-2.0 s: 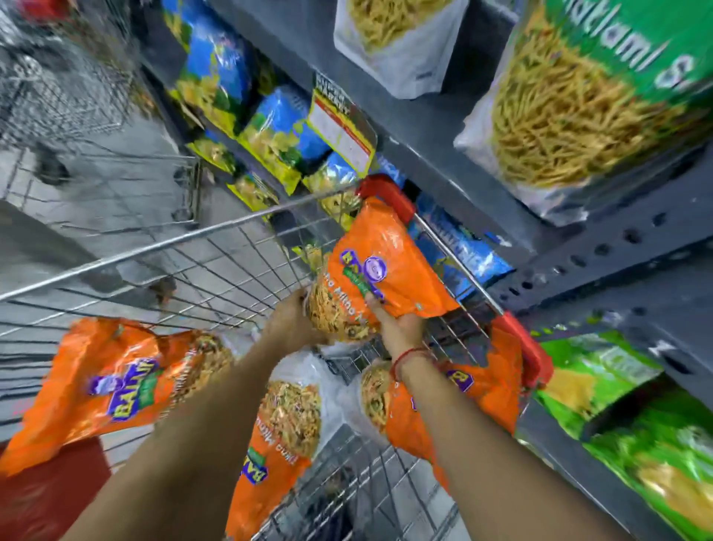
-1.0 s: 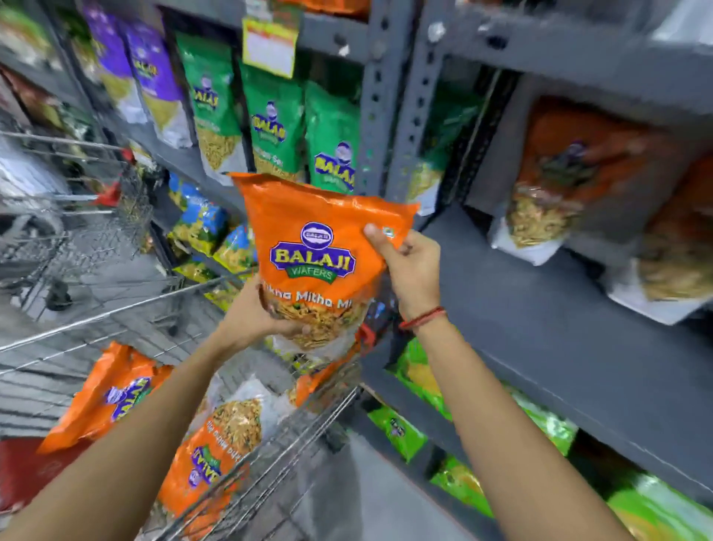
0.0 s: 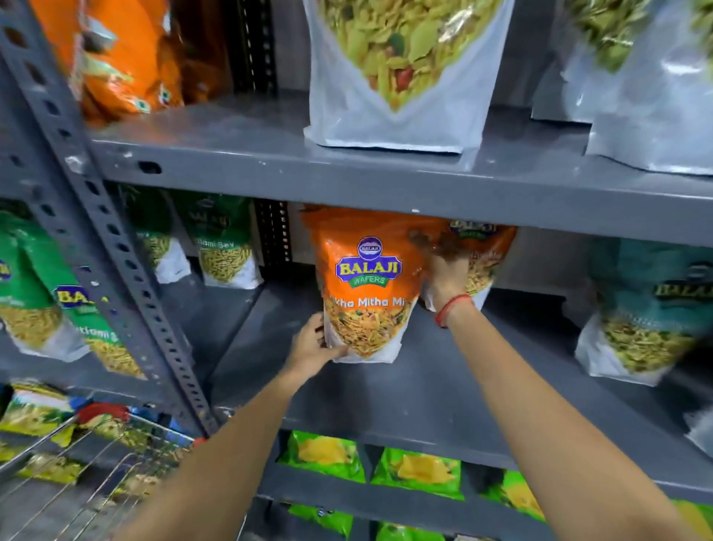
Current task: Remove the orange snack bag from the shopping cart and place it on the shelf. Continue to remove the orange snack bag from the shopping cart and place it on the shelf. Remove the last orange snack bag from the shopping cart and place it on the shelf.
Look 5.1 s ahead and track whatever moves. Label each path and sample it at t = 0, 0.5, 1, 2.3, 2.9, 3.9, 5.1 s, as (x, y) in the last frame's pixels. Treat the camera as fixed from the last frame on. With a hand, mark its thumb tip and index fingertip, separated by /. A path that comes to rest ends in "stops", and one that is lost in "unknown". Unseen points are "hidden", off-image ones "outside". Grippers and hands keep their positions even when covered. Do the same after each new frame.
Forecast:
orange Balaji snack bag: (181, 535) (181, 535) (181, 535) (53, 516) (210, 385) (529, 295) hidden
left hand: (362, 353)/(337, 320) (360, 342)/(339, 308) (181, 437)/(182, 428) outside/(21, 501) (228, 464)/(221, 415) (489, 357)/(469, 326) outside
right hand: (412, 243)/(413, 241) (425, 239)/(429, 238) (224, 403)/(227, 406) (34, 486)/(46, 452) (264, 415)/(316, 295) (515, 356)/(540, 317) outside

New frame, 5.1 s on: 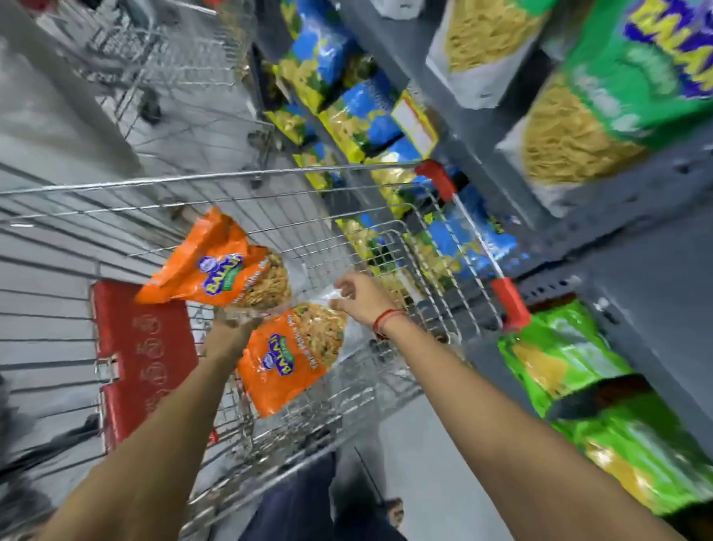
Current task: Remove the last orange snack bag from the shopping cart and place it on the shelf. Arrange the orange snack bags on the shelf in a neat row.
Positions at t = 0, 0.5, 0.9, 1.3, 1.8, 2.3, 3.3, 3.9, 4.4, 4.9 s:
orange Balaji snack bag: (225, 273) (224, 271) (248, 259) (482, 270) outside outside hidden hidden hidden outside
orange Balaji snack bag: (295, 348) (295, 348) (295, 348) (295, 348) (295, 348) (295, 348) (295, 348) (306, 357) (306, 324) (373, 251)
left hand: (265, 320)/(250, 334) (260, 295)/(245, 293) (272, 296)/(264, 282) (439, 276)/(407, 238) outside outside (296, 337)/(278, 329) (321, 329)/(309, 312) (323, 328)/(323, 317) (396, 268)/(379, 213)
right hand: (328, 306)/(336, 291) (286, 282)/(291, 250) (291, 303)/(304, 249) (462, 343)/(480, 289) outside outside (351, 321)/(364, 306) (334, 316)/(355, 307) (349, 338)/(356, 274) (421, 323)/(445, 306)

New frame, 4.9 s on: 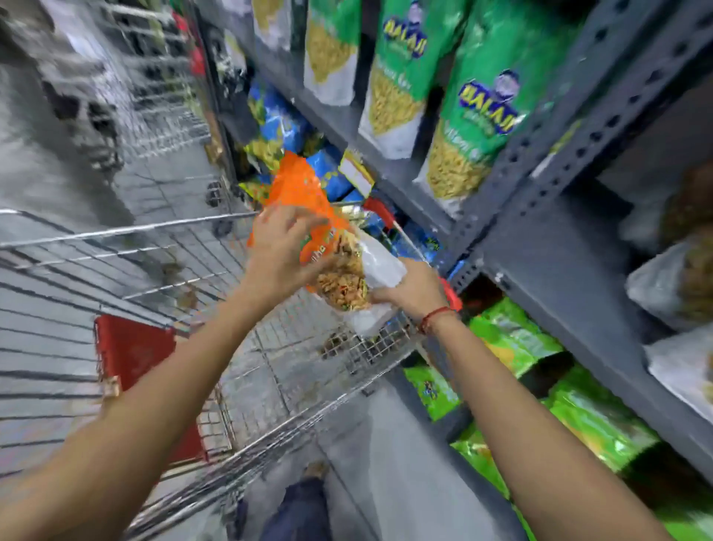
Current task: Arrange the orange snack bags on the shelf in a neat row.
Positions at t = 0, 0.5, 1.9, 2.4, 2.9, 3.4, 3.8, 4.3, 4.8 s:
orange Balaji snack bag: (691, 363) (691, 363) (691, 363) (691, 363) (691, 363) (691, 363) (691, 363) outside outside
orange Balaji snack bag: (323, 248) (500, 278) outside outside stops
left hand: (339, 254)/(323, 219) (498, 272)/(462, 245) outside (638, 278)/(645, 268) (644, 264)/(645, 267) (608, 245)/(605, 246) (665, 348)/(673, 315) (637, 340)/(652, 303) (632, 344)/(642, 322)
right hand: (364, 295)/(382, 285) (522, 384)/(539, 354) outside (647, 367)/(638, 341) (624, 300)/(665, 293) (597, 277)/(621, 269) outside (657, 346)/outside (711, 380)/outside

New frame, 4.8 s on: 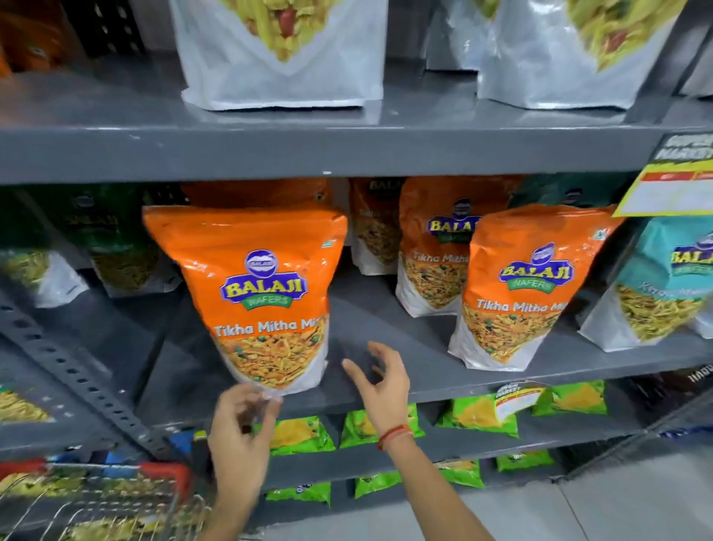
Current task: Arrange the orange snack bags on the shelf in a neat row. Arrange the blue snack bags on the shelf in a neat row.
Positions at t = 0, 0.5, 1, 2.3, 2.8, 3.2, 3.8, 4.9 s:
orange Balaji snack bag: (443, 243) (440, 248) (427, 252) (431, 190) (431, 190) (431, 190) (431, 190) hidden
orange Balaji snack bag: (526, 288) (526, 288) (526, 288) (460, 291) (451, 292) stops
teal-blue Balaji snack bag: (666, 281) (666, 281) (666, 281) (666, 281) (666, 281) (666, 281) (651, 268) (566, 269)
left hand: (282, 400)/(266, 387) (403, 288)/(399, 279) (376, 294)/(375, 297) (442, 368)/(419, 337) (446, 374)/(410, 355) (592, 364)/(566, 320) (622, 333)/(581, 298) outside/(691, 299)
right hand: (344, 363)/(364, 344) (403, 335)/(422, 310) (397, 335)/(412, 309) (462, 351)/(477, 319) (499, 345)/(508, 323) (663, 330)/(697, 323) (659, 312)/(667, 295) outside

